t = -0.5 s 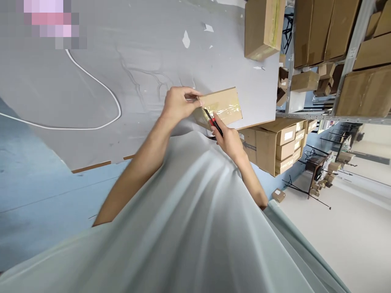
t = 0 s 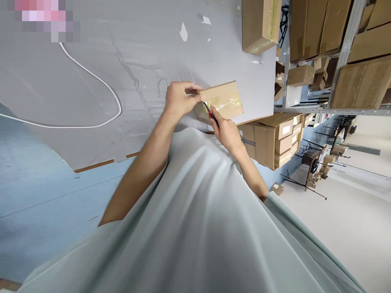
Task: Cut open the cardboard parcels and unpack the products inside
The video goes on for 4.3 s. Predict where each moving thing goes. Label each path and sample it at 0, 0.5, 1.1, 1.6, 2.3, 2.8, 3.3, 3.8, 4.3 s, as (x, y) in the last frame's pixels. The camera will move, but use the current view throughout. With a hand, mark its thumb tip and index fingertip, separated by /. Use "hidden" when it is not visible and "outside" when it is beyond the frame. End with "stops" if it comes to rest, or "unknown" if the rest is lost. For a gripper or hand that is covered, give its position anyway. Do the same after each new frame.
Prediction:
red and black utility knife: (212, 115) (214, 116) (217, 124) (245, 112) (242, 102) (246, 104) (243, 107) (244, 110) (241, 113)
left hand: (204, 98)/(202, 90) (205, 97)/(204, 91) (206, 99)/(206, 94) (210, 90)/(197, 81) (206, 106)/(197, 95) (240, 103)/(234, 98) (239, 104)/(235, 99) (244, 105)/(239, 103) (241, 105)/(239, 100)
right hand: (211, 120)/(211, 105) (210, 118)/(214, 108) (216, 129)/(215, 119) (239, 114)/(238, 108) (237, 107)/(235, 109) (243, 106)/(237, 101) (238, 109)/(236, 99) (240, 110)/(240, 104) (239, 118)/(237, 112)

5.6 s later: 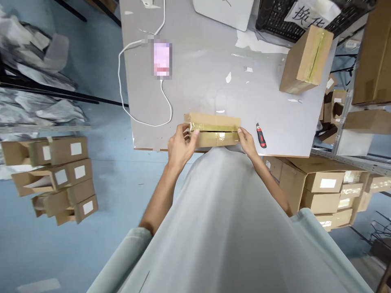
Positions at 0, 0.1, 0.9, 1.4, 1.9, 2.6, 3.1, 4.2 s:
small taped cardboard parcel: (214, 130) (220, 128) (224, 126) (223, 123) (226, 124) (226, 122) (226, 124) (222, 122)
flat pink product pack: hidden hidden (227, 120) (227, 120) (227, 120) (234, 123) hidden (228, 99)
left hand: (198, 130)/(192, 125) (203, 129)/(197, 123) (209, 143)/(209, 135) (221, 134)/(219, 109) (221, 136)/(222, 104) (237, 128)/(236, 122) unknown
right hand: (239, 128)/(236, 128) (243, 128)/(241, 126) (242, 120)/(242, 106) (236, 125)/(242, 107) (251, 125)/(247, 121) (254, 128)/(251, 126) (252, 130)/(250, 127) (243, 111)/(245, 113)

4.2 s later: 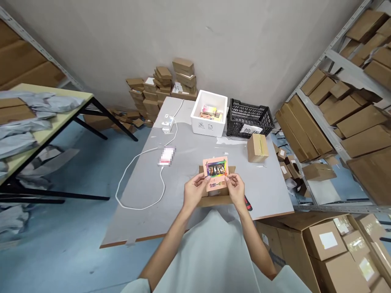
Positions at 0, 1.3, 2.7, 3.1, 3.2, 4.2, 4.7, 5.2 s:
flat pink product pack: (216, 173) (194, 177) (227, 175) (228, 179) (227, 179) (227, 175) (223, 176) (229, 174)
left hand: (211, 176)/(210, 173) (179, 190)/(183, 191) (224, 189)/(225, 187) (219, 182)/(218, 183) (219, 183)/(219, 184) (218, 185)/(215, 177) (216, 180)/(216, 183) (226, 188)/(229, 183)
right hand: (226, 177)/(227, 178) (198, 188)/(204, 180) (222, 185)/(221, 181) (237, 180)/(230, 182) (236, 180)/(229, 183) (230, 178)/(227, 184) (232, 177)/(231, 172) (234, 179)/(230, 186)

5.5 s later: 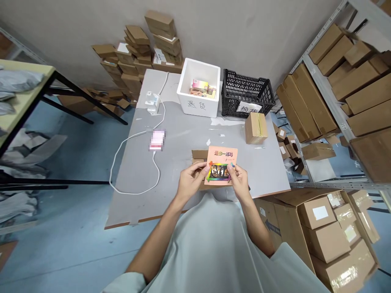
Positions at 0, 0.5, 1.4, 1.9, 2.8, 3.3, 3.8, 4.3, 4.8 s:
small taped cardboard parcel: (202, 167) (202, 167) (202, 167) (202, 167) (202, 167) (202, 167) (202, 167) (221, 167) hidden
flat pink product pack: (221, 166) (217, 170) (217, 165) (210, 170) (213, 177) (203, 85) (203, 85) (203, 85) hidden
left hand: (209, 166)/(210, 165) (199, 169)/(206, 171) (205, 168)/(205, 166) (195, 163)/(201, 167) (205, 182)/(204, 178) (178, 99)/(169, 84) (191, 178)/(188, 178) (190, 186)/(183, 182) outside/(92, 284)
right hand: (228, 165)/(223, 169) (226, 172)/(221, 174) (225, 169)/(223, 171) (231, 164)/(221, 170) (216, 186)/(217, 173) (209, 107)/(214, 97) (230, 173)/(229, 172) (224, 179)/(220, 173) (167, 239)/(173, 213)

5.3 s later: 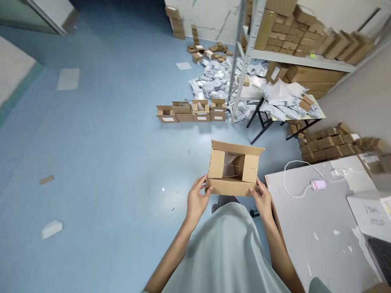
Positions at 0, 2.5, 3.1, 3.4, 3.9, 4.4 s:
small taped cardboard parcel: (233, 169) (157, 113) (163, 112) (163, 112) (163, 112) hidden
left hand: (211, 186)/(210, 174) (145, 115)/(147, 114) (130, 96)/(133, 97) (118, 77)/(124, 81) (145, 127)/(158, 134) (190, 222)/(199, 220)
right hand: (251, 188)/(254, 176) (163, 113)/(165, 112) (152, 98)/(155, 99) (138, 86)/(142, 87) (139, 127)/(148, 128) (167, 255)/(179, 251)

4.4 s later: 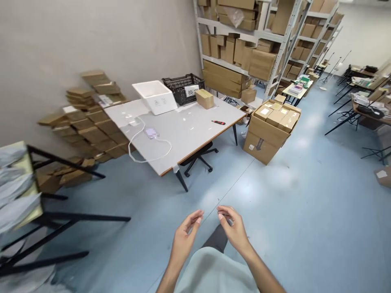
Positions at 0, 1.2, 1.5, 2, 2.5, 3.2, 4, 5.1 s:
cardboard parcel with taped seam: hidden (284, 120) (284, 120) (284, 119) (273, 106) (252, 83) (207, 101) (235, 98)
left hand: (200, 217)/(201, 212) (266, 112)/(264, 115) (269, 117)/(269, 118) (276, 123)/(276, 124) unknown
right hand: (218, 215)/(215, 209) (276, 115)/(278, 115) (281, 120)/(284, 124) (284, 127)/(285, 128) unknown

